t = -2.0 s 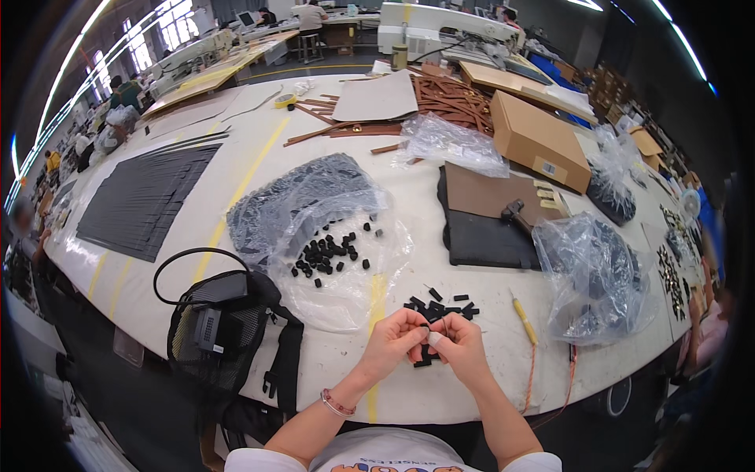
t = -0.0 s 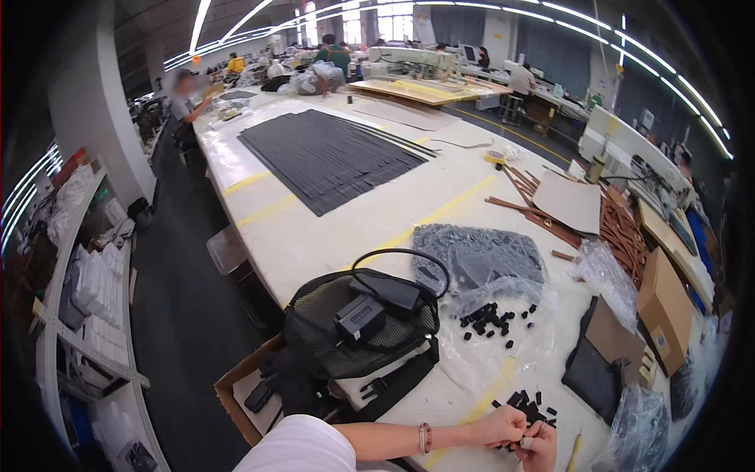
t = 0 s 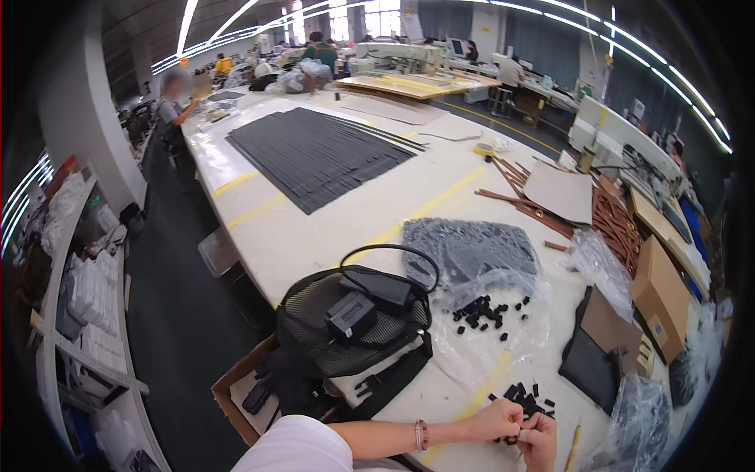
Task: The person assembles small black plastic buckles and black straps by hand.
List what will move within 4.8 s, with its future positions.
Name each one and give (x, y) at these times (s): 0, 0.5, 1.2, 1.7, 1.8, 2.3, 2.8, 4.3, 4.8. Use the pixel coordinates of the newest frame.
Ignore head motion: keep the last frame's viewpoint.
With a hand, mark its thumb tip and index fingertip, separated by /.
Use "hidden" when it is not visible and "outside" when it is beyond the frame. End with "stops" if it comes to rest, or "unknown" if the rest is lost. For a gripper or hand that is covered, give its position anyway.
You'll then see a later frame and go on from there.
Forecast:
small black strap loop: (520, 428) (512, 408) (505, 416) (508, 401) (512, 399) (513, 402) hidden hidden hidden
small black strap loop: (536, 389) (536, 389) (536, 389) (536, 389) (536, 389) (536, 389) (527, 383) (508, 400) (509, 404)
small metal tweezers: hidden hidden (508, 422) (512, 408) (515, 405) (524, 391) (531, 378) (516, 405) (512, 409)
left hand: (516, 428)/(513, 426) (507, 403)/(507, 400) (501, 410)/(509, 410) (505, 401)/(508, 399) (508, 402)/(510, 397) (509, 402)/(507, 396) (503, 372)/(506, 364) (506, 399)/(501, 399) (507, 397)/(505, 400)
right hand: (522, 427)/(523, 427) (522, 418)/(517, 414) (511, 424)/(506, 424) (516, 413)/(517, 409) (520, 409)/(521, 405) (518, 410)/(519, 407) (535, 389)/(536, 389) (515, 402)/(517, 399) (511, 408)/(516, 404)

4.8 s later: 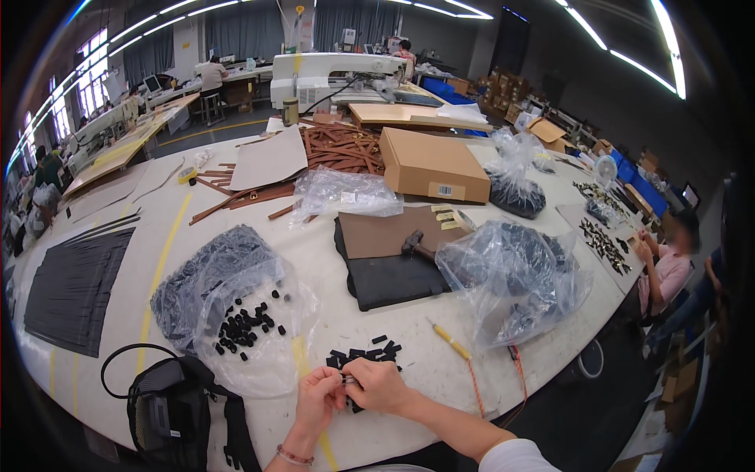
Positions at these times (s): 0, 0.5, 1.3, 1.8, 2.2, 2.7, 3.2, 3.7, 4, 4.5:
small metal tweezers: (350, 379) hidden hidden hidden (350, 374) (347, 355) (345, 337) (347, 346) (355, 354) (352, 362)
left hand: (336, 374)/(338, 377) (347, 382)/(347, 381) (341, 376)/(340, 373) (338, 384)/(344, 378) (334, 374)/(339, 369) (340, 377)/(333, 374) (294, 353)/(283, 341) (330, 364)/(332, 361) (333, 364)/(338, 363) (337, 368)/(340, 372)
right hand: (350, 379)/(350, 373) (355, 380)/(350, 372) (360, 374)/(356, 374) (357, 388)/(355, 389) (358, 379)/(357, 375) (354, 376)/(353, 372) (350, 349)/(350, 340) (343, 362)/(346, 360) (352, 367)/(348, 368) (350, 367)/(349, 361)

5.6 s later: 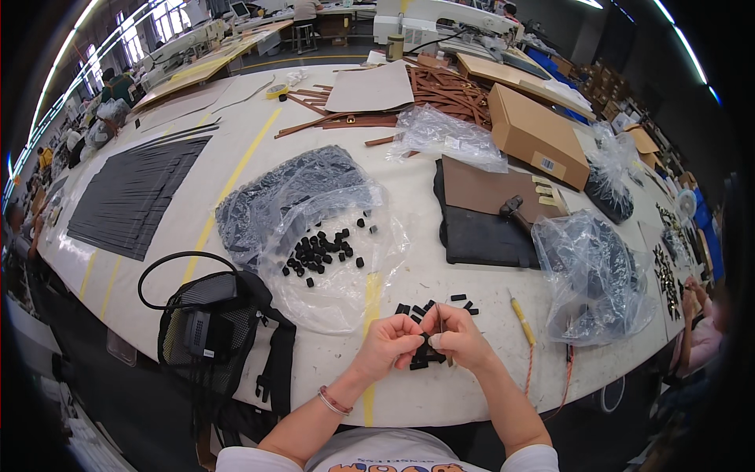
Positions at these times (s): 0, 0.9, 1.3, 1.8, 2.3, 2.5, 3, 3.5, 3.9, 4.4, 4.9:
small black strap loop: (425, 337) (421, 326) (417, 328) (412, 332) (413, 336) (413, 331) (415, 318) (407, 322) (418, 326) (421, 321) (421, 319)
left hand: (420, 336)/(418, 336) (415, 331)/(412, 330) (410, 325)/(417, 326) (406, 327)/(414, 325) (403, 332)/(413, 327) (406, 330)/(415, 327) (405, 317)/(407, 313) (401, 318)/(405, 313) (410, 323)/(412, 320) (418, 329)/(417, 321) (418, 328)/(418, 315)
right hand: (433, 338)/(430, 332) (427, 330)/(430, 329) (426, 329)/(428, 323) (425, 338)/(422, 341) (422, 343)/(418, 344) (420, 339)/(418, 341) (427, 322)/(429, 319) (428, 333)/(427, 321) (426, 328)/(425, 331) (430, 322)/(435, 326) (427, 325)/(425, 328)

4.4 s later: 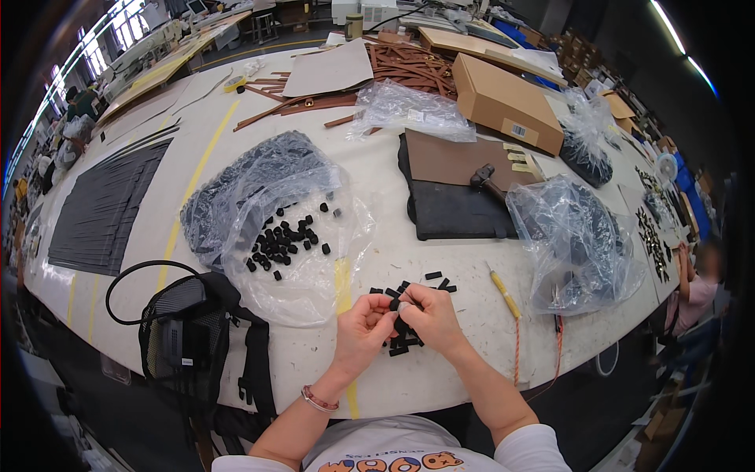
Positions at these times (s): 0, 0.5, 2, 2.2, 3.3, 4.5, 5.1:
small black strap loop: (394, 304) (394, 303) (388, 307) (386, 311) (393, 319) (365, 288) (348, 274)
small metal tweezers: (412, 301) hidden hidden hidden (418, 322) (402, 318) (405, 314)
left hand: (392, 314)/(390, 305) (391, 313)/(390, 298) (381, 310)/(380, 301) (376, 312)/(376, 304) (382, 316)/(387, 312) (344, 289)/(357, 283) (384, 306)/(385, 302)
right hand: (404, 305)/(410, 309) (401, 308)/(399, 312) (399, 316)/(398, 305) (392, 319)/(386, 300) (394, 325)/(398, 318) (402, 310)/(399, 292) (436, 293)/(436, 288)

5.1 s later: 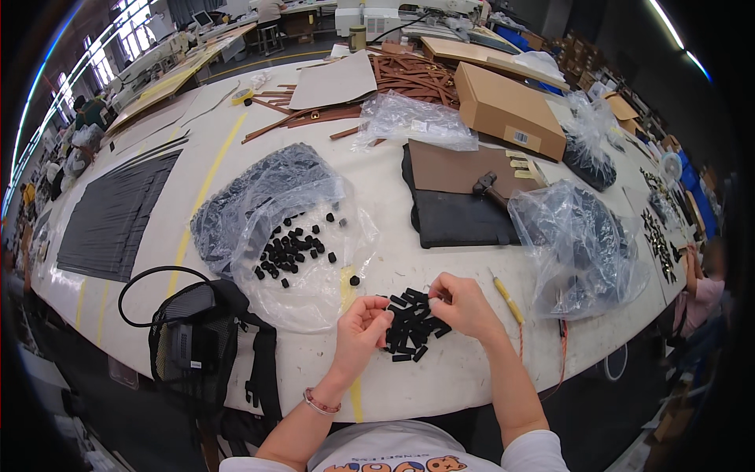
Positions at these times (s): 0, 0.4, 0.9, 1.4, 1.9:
small black strap loop: (435, 291) (396, 304) (387, 324) (389, 319) (395, 320)
left hand: (389, 311)/(391, 307) (399, 320)/(402, 321) (384, 308)/(389, 311) stops
right hand: (441, 299)/(440, 294) (413, 315)/(408, 306) (401, 319)/(400, 314) stops

